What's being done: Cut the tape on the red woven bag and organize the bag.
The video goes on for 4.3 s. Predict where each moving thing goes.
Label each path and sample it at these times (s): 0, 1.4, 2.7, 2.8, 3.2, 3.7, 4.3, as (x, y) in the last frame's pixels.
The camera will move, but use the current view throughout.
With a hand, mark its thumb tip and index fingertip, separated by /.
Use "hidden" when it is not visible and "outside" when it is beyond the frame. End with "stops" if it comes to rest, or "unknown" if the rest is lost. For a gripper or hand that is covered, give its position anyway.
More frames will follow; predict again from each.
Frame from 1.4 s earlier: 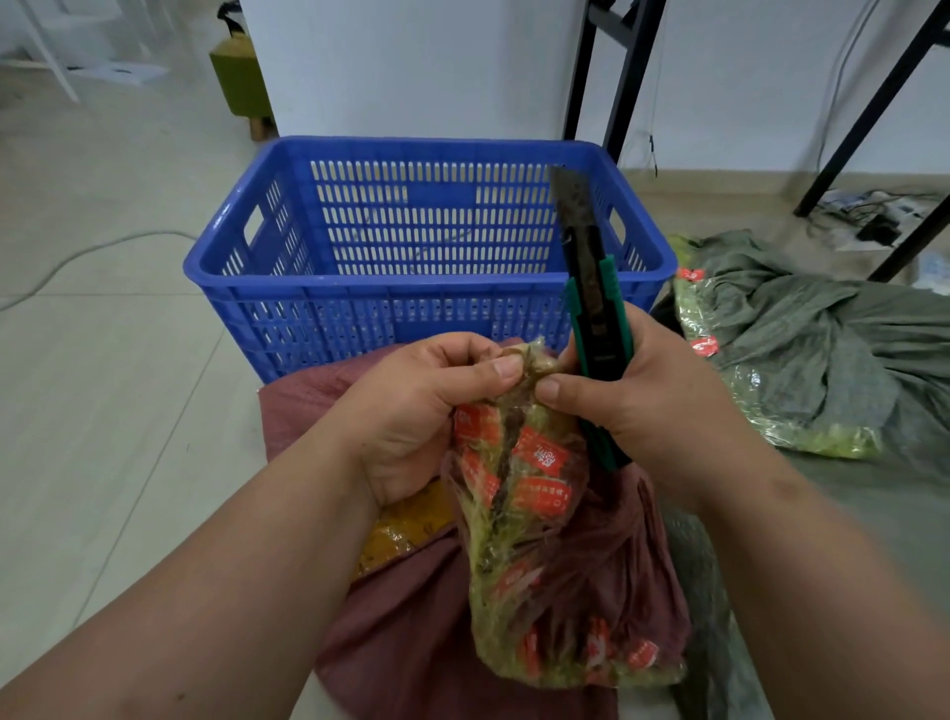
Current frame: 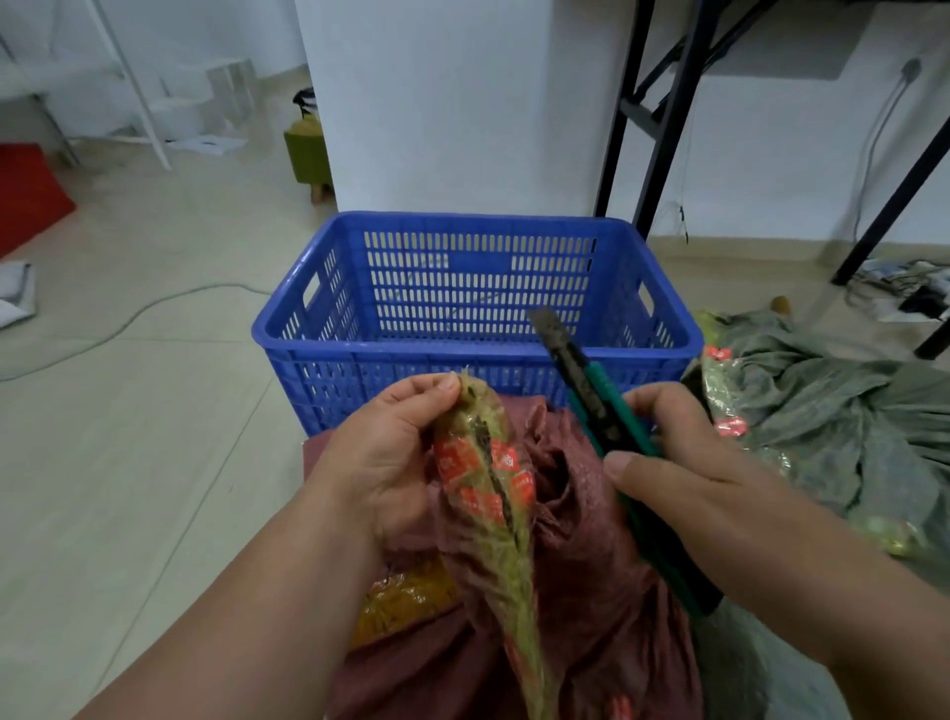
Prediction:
red woven bag with yellow tape: (520, 572) (461, 614) (455, 625) (459, 622) (458, 624) (467, 614) (463, 626)
green and black utility knife: (616, 438) (519, 478) (499, 485) (500, 492) (496, 508) (519, 501) (506, 509)
left hand: (469, 385)/(470, 377) (448, 374)/(448, 364) (447, 387)/(446, 398) (447, 393)/(447, 408) (439, 401)/(440, 418) (415, 402)/(420, 413) (446, 415)/(452, 417)
right hand: (594, 445)/(598, 429) (508, 519)/(496, 452) (491, 514)/(491, 467) (493, 513)/(492, 466) (486, 524)/(487, 506) (492, 532)/(492, 517) (494, 523)/(491, 502)

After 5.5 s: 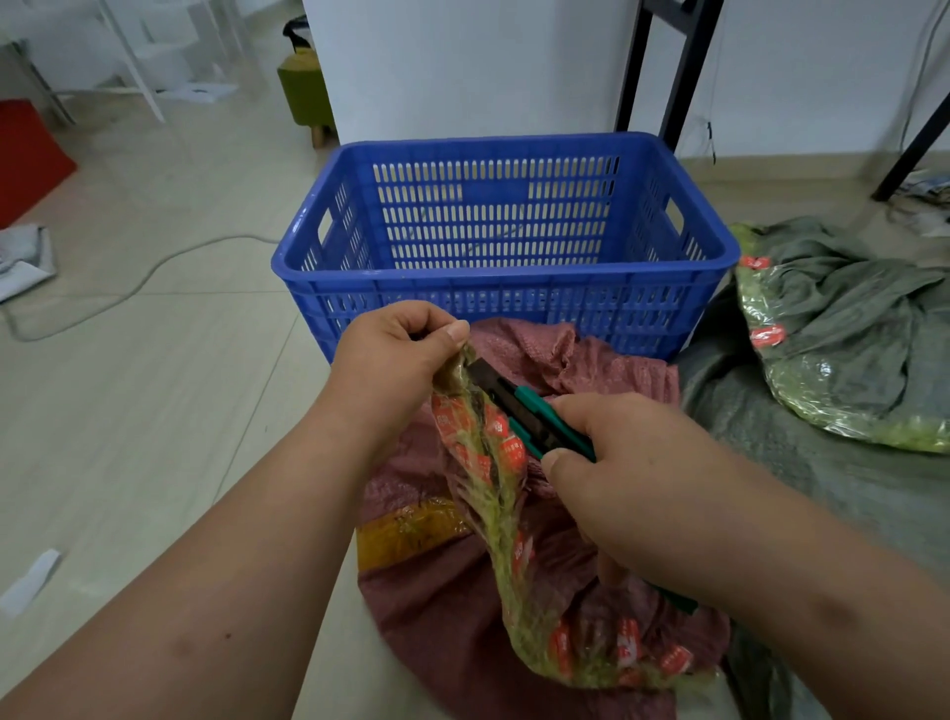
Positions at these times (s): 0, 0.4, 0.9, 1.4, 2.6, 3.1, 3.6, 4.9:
red woven bag with yellow tape: (512, 520) (508, 513) (507, 521) (500, 521) (504, 514) (507, 511) (505, 512) (545, 505)
green and black utility knife: (543, 426) (558, 416) (537, 393) (524, 447) (548, 443) (595, 431) (538, 402) (693, 328)
left hand: (459, 322)/(463, 347) (429, 302)/(441, 317) (451, 298)/(462, 316) (442, 283)/(447, 307) (433, 282)/(439, 306) (386, 279)/(401, 290) (448, 288)/(462, 290) (596, 347)/(592, 332)
right hand: (540, 451)/(535, 451) (557, 433)/(552, 431) (527, 406)/(526, 401) (529, 469)/(524, 468) (552, 467)/(552, 462) (589, 433)/(576, 430) (487, 424)/(534, 395) (636, 328)/(669, 310)

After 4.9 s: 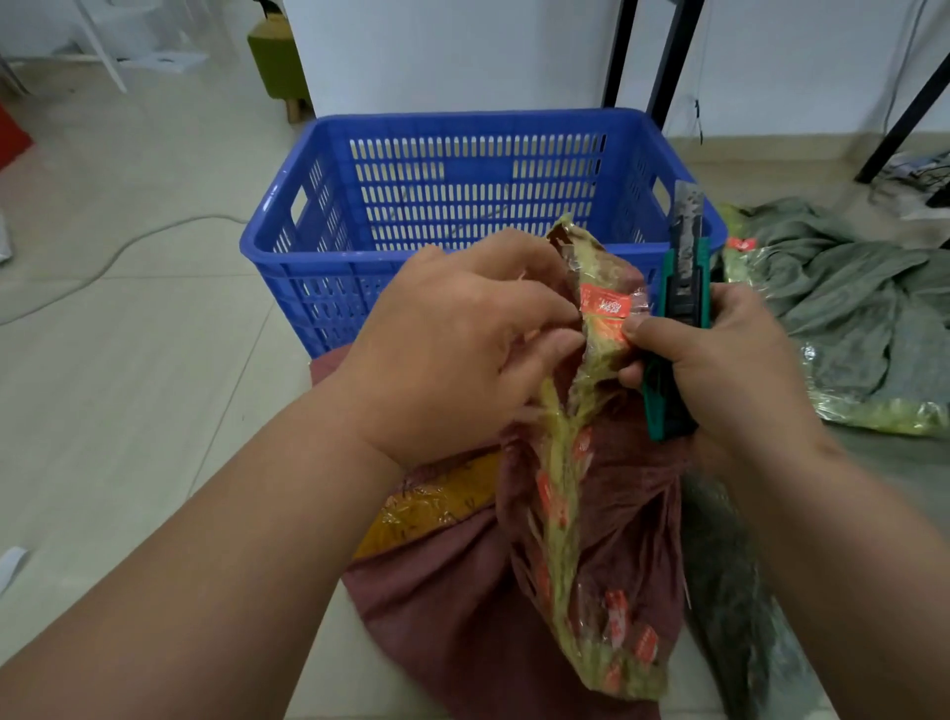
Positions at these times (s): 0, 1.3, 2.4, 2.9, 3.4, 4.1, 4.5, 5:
red woven bag with yellow tape: (527, 497) (494, 488) (493, 521) (489, 513) (495, 505) (491, 502) (488, 505) (493, 499)
green and black utility knife: (680, 312) (538, 380) (506, 432) (509, 422) (529, 397) (603, 398) (529, 396) (597, 424)
left hand: (580, 333)/(576, 317) (447, 319)/(480, 309) (476, 350)/(443, 383) (442, 293)/(429, 317) (437, 284)/(434, 314) (410, 276)/(410, 299) (414, 263)/(420, 282) (409, 274)/(409, 291)
right hand: (622, 313)/(656, 293) (515, 400)/(514, 351) (496, 460)/(484, 418) (510, 442)/(526, 441) (528, 427)/(495, 385) (589, 426)/(535, 354) (521, 419)/(475, 335) (604, 433)/(536, 384)

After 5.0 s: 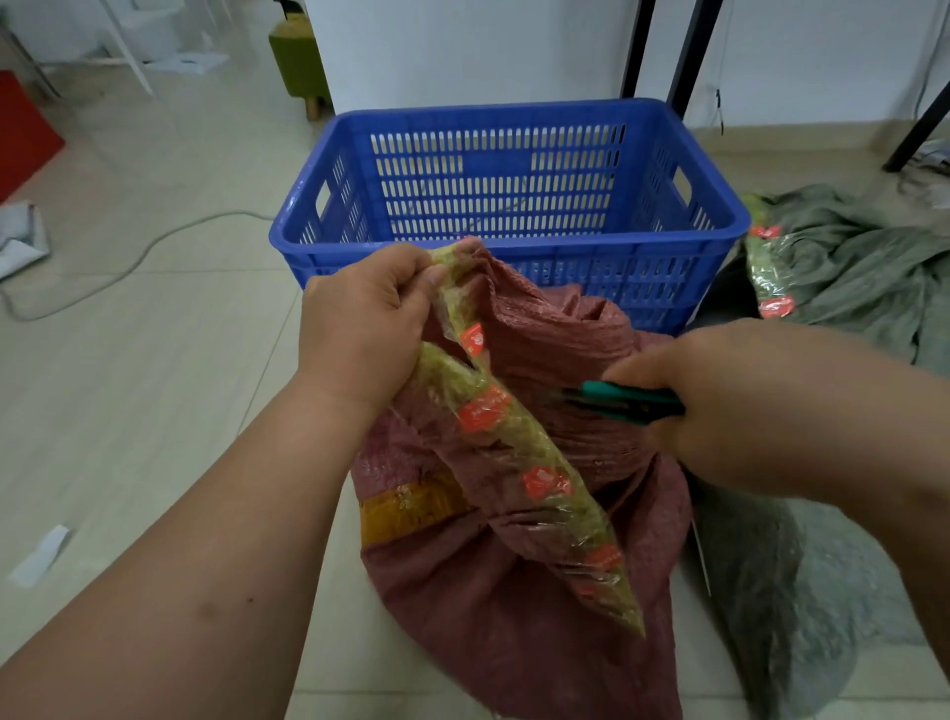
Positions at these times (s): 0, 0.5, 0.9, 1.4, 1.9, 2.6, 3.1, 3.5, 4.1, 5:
red woven bag with yellow tape: (520, 475) (511, 477) (520, 465) (525, 464) (525, 467) (517, 464) (507, 477) (509, 482) (500, 495) (497, 500)
green and black utility knife: (623, 401) (531, 366) (587, 342) (595, 323) (599, 326) (582, 351) (527, 382) (514, 401) (502, 405) (499, 412)
left hand: (440, 258)/(439, 275) (472, 266)/(471, 282) (487, 278)/(422, 235) (551, 330)/(534, 339) (546, 339)/(513, 341) (469, 322)/(458, 303) (468, 326)/(471, 263) (425, 308)/(423, 297) (456, 346)/(435, 336) (455, 308)/(438, 329)
right hand: (630, 409)/(563, 363) (473, 399)/(521, 367) (525, 360)/(558, 335) (538, 346)/(555, 314) (541, 348)/(565, 317) (562, 350)/(560, 313) (518, 394)/(508, 345) (505, 416)/(499, 370) (500, 429)/(497, 387) (486, 426)/(483, 387)

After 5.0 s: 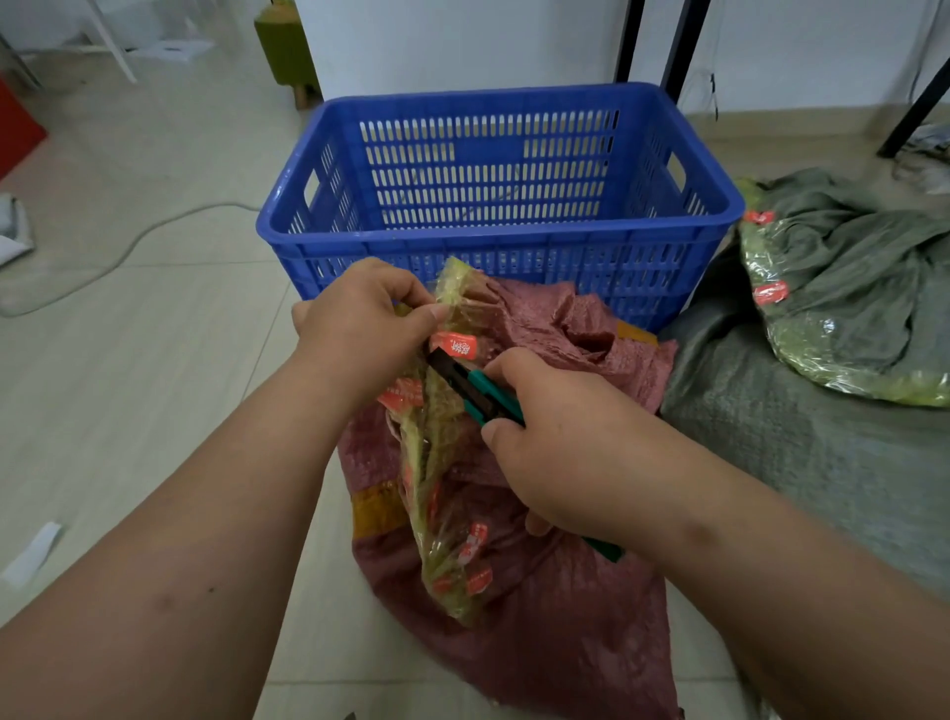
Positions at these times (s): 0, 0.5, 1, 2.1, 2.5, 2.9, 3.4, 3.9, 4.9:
red woven bag with yellow tape: (490, 490) (487, 485) (502, 465) (494, 467) (500, 459) (498, 451) (497, 467) (515, 476) (511, 463)
green and black utility knife: (490, 401) (485, 384) (526, 369) (473, 353) (512, 393) (567, 402) (535, 355) (594, 329) (601, 333)
left hand: (445, 296)/(428, 318) (442, 265)/(436, 270) (406, 243)/(401, 255) (407, 234)/(407, 241) (396, 229)/(403, 238) (323, 227)/(328, 236) (452, 247)/(467, 258) (446, 259)/(436, 234) (442, 335)/(473, 263)
right hand: (476, 416)/(474, 376) (480, 414)/(473, 358) (513, 393)/(496, 344) (483, 377)/(444, 296) (529, 411)/(485, 366) (562, 422)/(528, 378) (474, 387)/(491, 345) (517, 339)/(557, 323) (582, 331)/(567, 296)

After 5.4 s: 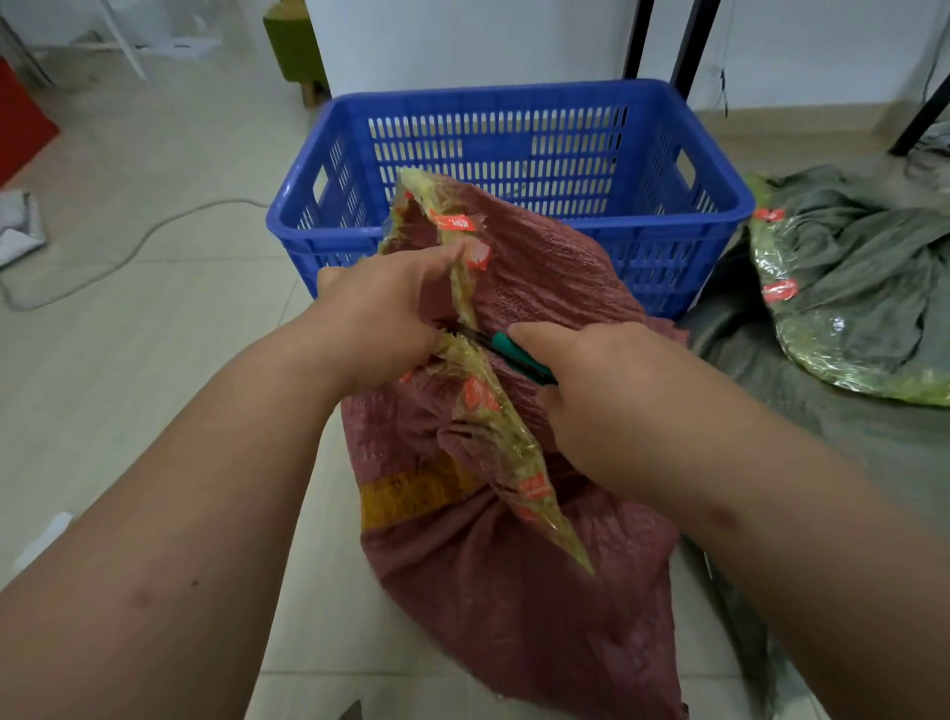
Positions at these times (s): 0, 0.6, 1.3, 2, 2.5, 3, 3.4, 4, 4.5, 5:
red woven bag with yellow tape: (512, 453) (511, 457) (515, 448) (518, 449) (519, 444) (512, 424) (519, 439) (526, 450) (529, 460) (524, 460)
green and black utility knife: (517, 355) (515, 373) (551, 354) (555, 385) (553, 368) (577, 406) (597, 335) (586, 338) (592, 321) (597, 317)
left hand: (448, 331)/(486, 237) (472, 358)/(505, 246) (444, 346)/(477, 231) (443, 344)/(486, 226) (453, 356)/(504, 229) (474, 325)/(450, 183) (453, 334)/(497, 203) (497, 313)/(510, 165) (546, 305)/(482, 208) (488, 345)/(545, 306)
right hand: (542, 378)/(497, 320) (536, 392)/(500, 356) (559, 366)/(505, 302) (572, 402)/(540, 375) (576, 389)/(533, 355) (595, 427)/(564, 410) (551, 352)/(574, 343) (524, 349)/(547, 325) (518, 339)/(549, 314) (552, 308)/(561, 302)

